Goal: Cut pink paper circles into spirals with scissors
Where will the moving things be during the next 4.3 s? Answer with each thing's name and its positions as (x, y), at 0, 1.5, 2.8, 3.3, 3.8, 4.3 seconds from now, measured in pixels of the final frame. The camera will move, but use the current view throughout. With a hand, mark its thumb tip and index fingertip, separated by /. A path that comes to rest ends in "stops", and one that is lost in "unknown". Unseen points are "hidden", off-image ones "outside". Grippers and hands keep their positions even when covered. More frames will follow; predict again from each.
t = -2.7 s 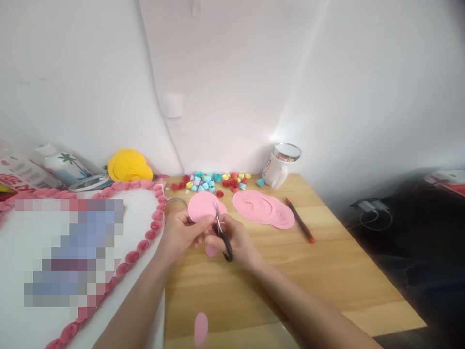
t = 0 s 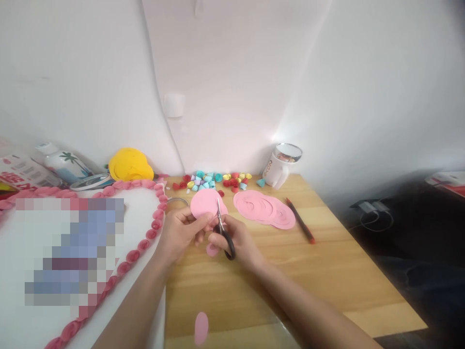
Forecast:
left hand: (214, 215)/(209, 224) (213, 216)/(209, 225) (213, 214)/(206, 228) (213, 216)/(209, 224) (210, 214)/(204, 224) (207, 208)/(203, 219)

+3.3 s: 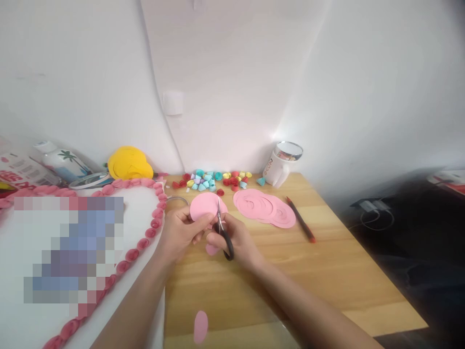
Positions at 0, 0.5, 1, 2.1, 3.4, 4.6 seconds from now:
left hand: (212, 215)/(209, 223) (209, 213)/(203, 223) (206, 207)/(202, 218) (209, 213)/(203, 224) (208, 211)/(204, 221) (212, 213)/(207, 223)

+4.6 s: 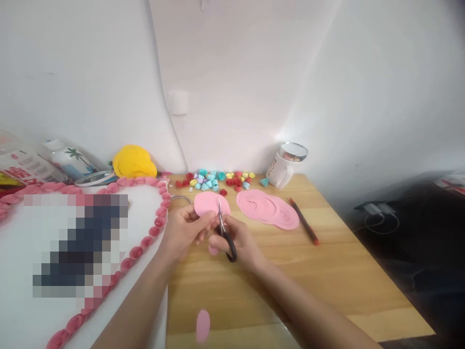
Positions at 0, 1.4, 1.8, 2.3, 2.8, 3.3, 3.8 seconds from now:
left hand: (216, 212)/(211, 222) (214, 211)/(208, 223) (211, 210)/(205, 222) (215, 213)/(209, 224) (214, 212)/(208, 221) (209, 207)/(205, 214) (216, 212)/(211, 225)

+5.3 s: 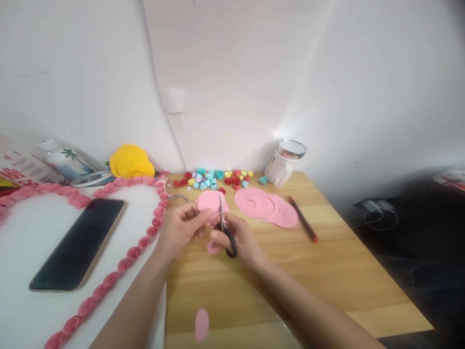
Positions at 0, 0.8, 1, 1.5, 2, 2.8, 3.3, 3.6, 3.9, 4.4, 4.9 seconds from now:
right hand: (210, 234)/(212, 227) (206, 239)/(213, 232) (206, 239)/(211, 233) (207, 239)/(214, 229) (207, 237)/(212, 230) (205, 243)/(212, 231) stops

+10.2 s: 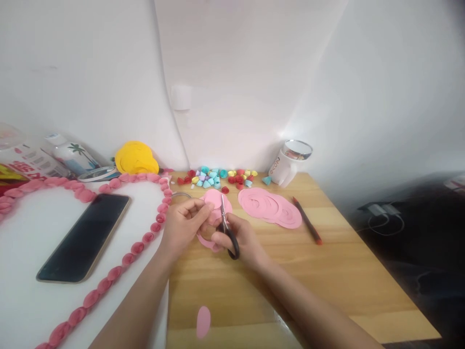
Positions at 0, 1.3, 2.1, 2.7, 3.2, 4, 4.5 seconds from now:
black-handled scissors: (226, 228) (226, 228) (225, 229) (227, 226) (244, 214) (227, 222) (227, 226)
pink paper circle: (214, 204) (215, 205) (213, 207) (214, 210) (206, 231) (210, 239) (215, 243)
left hand: (212, 205)/(208, 217) (214, 207)/(212, 218) (211, 206)/(209, 216) (212, 207)/(211, 215) (196, 203)/(196, 211) (199, 212)/(199, 219) (212, 218)/(208, 226)
right hand: (210, 238)/(216, 229) (210, 238)/(217, 228) (210, 238)/(216, 229) (211, 235)/(219, 230) (228, 210)/(236, 205) (231, 230)/(223, 224) (235, 232)/(226, 227)

